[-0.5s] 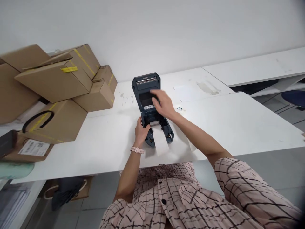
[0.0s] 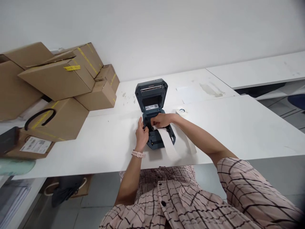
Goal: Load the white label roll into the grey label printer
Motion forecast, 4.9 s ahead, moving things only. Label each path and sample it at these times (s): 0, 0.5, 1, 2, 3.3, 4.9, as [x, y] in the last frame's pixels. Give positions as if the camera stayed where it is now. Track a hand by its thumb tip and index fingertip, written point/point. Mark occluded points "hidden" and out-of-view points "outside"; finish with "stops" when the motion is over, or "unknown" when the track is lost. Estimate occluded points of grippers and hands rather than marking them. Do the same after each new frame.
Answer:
grey label printer: [154, 114] [154, 114] [154, 114] [154, 114] [154, 114] [157, 126]
large white label roll: [182, 113] [182, 113] [182, 113] hidden [155, 122] [155, 122]
small white paper roll: [156, 126] [182, 123] [205, 125] hidden [201, 125] [201, 125]
right hand: [157, 126]/[153, 127] [186, 132]/[176, 127] [203, 128]/[203, 122] unknown

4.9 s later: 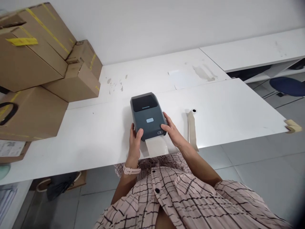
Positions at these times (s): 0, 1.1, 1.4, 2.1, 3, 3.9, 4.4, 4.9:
grey label printer: [148, 116] [147, 116] [147, 116] [148, 117] [143, 103] stops
large white label roll: [146, 112] [146, 112] [146, 112] [146, 112] [146, 112] [150, 108] [169, 101] [170, 102]
right hand: [160, 124]/[162, 111] [161, 126]/[164, 112] [156, 131]/[152, 120] [164, 132]/[165, 117] [147, 72]/[152, 55] [156, 117]/[141, 101] [173, 106]/[166, 95] [197, 116]/[191, 111]

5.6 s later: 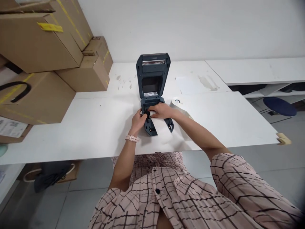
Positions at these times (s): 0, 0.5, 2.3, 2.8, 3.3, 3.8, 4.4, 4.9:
grey label printer: [153, 99] [153, 99] [158, 111] [158, 111] [158, 112] [158, 112] [159, 108] [154, 98]
left hand: [145, 115]/[145, 110] [148, 113]/[143, 109] [146, 125]/[140, 118] [156, 124]/[147, 115] [162, 137]/[161, 146] [144, 131]/[145, 131] [140, 106]/[139, 100] [149, 114]/[143, 110]
right hand: [152, 115]/[148, 112] [159, 128]/[153, 126] [173, 113]/[170, 108] [169, 121]/[171, 111] [170, 121]/[170, 112] [160, 127]/[158, 119] [182, 98]/[179, 84] [157, 103]/[153, 103]

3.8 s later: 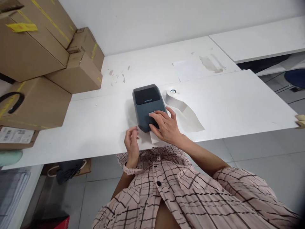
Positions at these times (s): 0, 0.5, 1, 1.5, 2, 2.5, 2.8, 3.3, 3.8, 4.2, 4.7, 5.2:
grey label printer: [150, 107] [149, 104] [145, 92] stops
large white label roll: [173, 95] [173, 95] [173, 95] [173, 95] [173, 95] [173, 95] [171, 96] [148, 106] stops
small white paper roll: [150, 108] [150, 108] [150, 108] [150, 108] [205, 91] [197, 97] stops
left hand: [137, 129]/[139, 128] [128, 105]/[128, 98] [143, 110]/[137, 106] [138, 111]/[138, 106] [138, 111]/[135, 104] [138, 110]/[139, 105] [138, 110]/[140, 104] [138, 111]/[137, 103] [138, 111]/[138, 103] [138, 110]/[138, 103] [143, 117]/[136, 110] [149, 124]/[138, 114]
right hand: [152, 124]/[148, 116] [169, 91]/[166, 74] [149, 98]/[145, 98] [153, 114]/[146, 111] [204, 95]/[204, 90] [188, 95]/[179, 82] [172, 101]/[170, 97] [151, 113]/[145, 104] [146, 113]/[142, 102] [151, 132]/[145, 122] [150, 134]/[145, 123] [159, 38]/[148, 44]

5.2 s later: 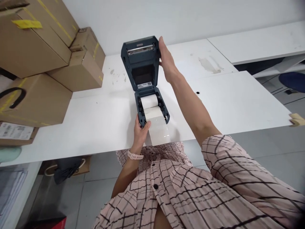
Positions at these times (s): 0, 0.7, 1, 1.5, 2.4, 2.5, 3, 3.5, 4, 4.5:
grey label printer: [147, 90] [151, 105] [151, 105] [152, 105] [152, 105] [151, 105] [148, 92] [146, 90] stops
large white label roll: [149, 102] [149, 102] [149, 102] [149, 102] [149, 102] [149, 102] [149, 102] [148, 102] [165, 85] [177, 90]
left hand: [150, 120]/[139, 110] [148, 117]/[143, 109] [148, 116]/[141, 110] [161, 132]/[161, 136] [141, 122]/[136, 112] [140, 122]/[135, 112] [137, 104]/[132, 99] [140, 109]/[139, 106] stops
right hand: [161, 36]/[150, 42] [162, 111]/[165, 100] [163, 112]/[165, 100] [163, 112]/[164, 101] [169, 117]/[168, 106] [170, 116]/[168, 106] [158, 56]/[160, 40] [149, 106]/[139, 95] [169, 97]/[155, 68] [186, 91]/[179, 79]

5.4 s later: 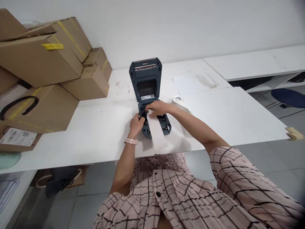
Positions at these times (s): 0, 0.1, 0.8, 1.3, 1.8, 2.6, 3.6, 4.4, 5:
grey label printer: [150, 102] [150, 102] [150, 102] [150, 102] [150, 102] [153, 114] [154, 115] [154, 116] [150, 102]
left hand: [142, 118]/[143, 116] [143, 118]/[143, 116] [147, 116]/[142, 112] [148, 115]/[142, 112] [149, 117]/[143, 114] [140, 122]/[134, 115] [158, 139]/[157, 147] [144, 129]/[141, 120] [144, 115]/[138, 111]
right hand: [151, 116]/[146, 112] [151, 118]/[146, 113] [159, 132]/[152, 129] [160, 133]/[153, 130] [160, 136]/[153, 130] [162, 116]/[161, 110] [162, 123]/[166, 111] [165, 129]/[168, 114] [159, 80]/[163, 64]

